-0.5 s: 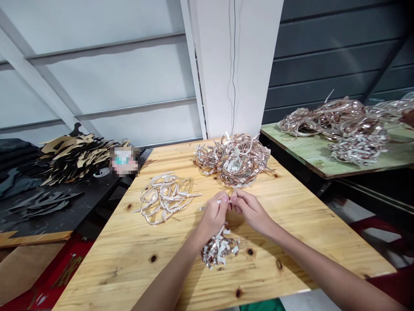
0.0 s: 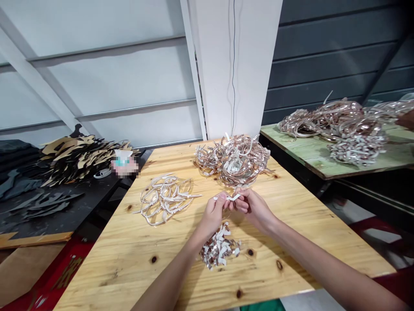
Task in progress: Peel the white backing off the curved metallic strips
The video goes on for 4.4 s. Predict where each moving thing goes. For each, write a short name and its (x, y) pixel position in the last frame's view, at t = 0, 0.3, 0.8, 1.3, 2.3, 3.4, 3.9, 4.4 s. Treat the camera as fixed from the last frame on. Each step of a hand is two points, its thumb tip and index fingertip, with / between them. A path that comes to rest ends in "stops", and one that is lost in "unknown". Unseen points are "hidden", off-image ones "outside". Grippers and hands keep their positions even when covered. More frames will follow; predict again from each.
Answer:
right hand: (236, 191)/(244, 201) (238, 190)/(246, 199) (236, 193)/(242, 202) (240, 187)/(248, 197) (232, 191)/(235, 198) (230, 198)/(234, 208) (236, 193)/(242, 202) (246, 183)/(253, 192)

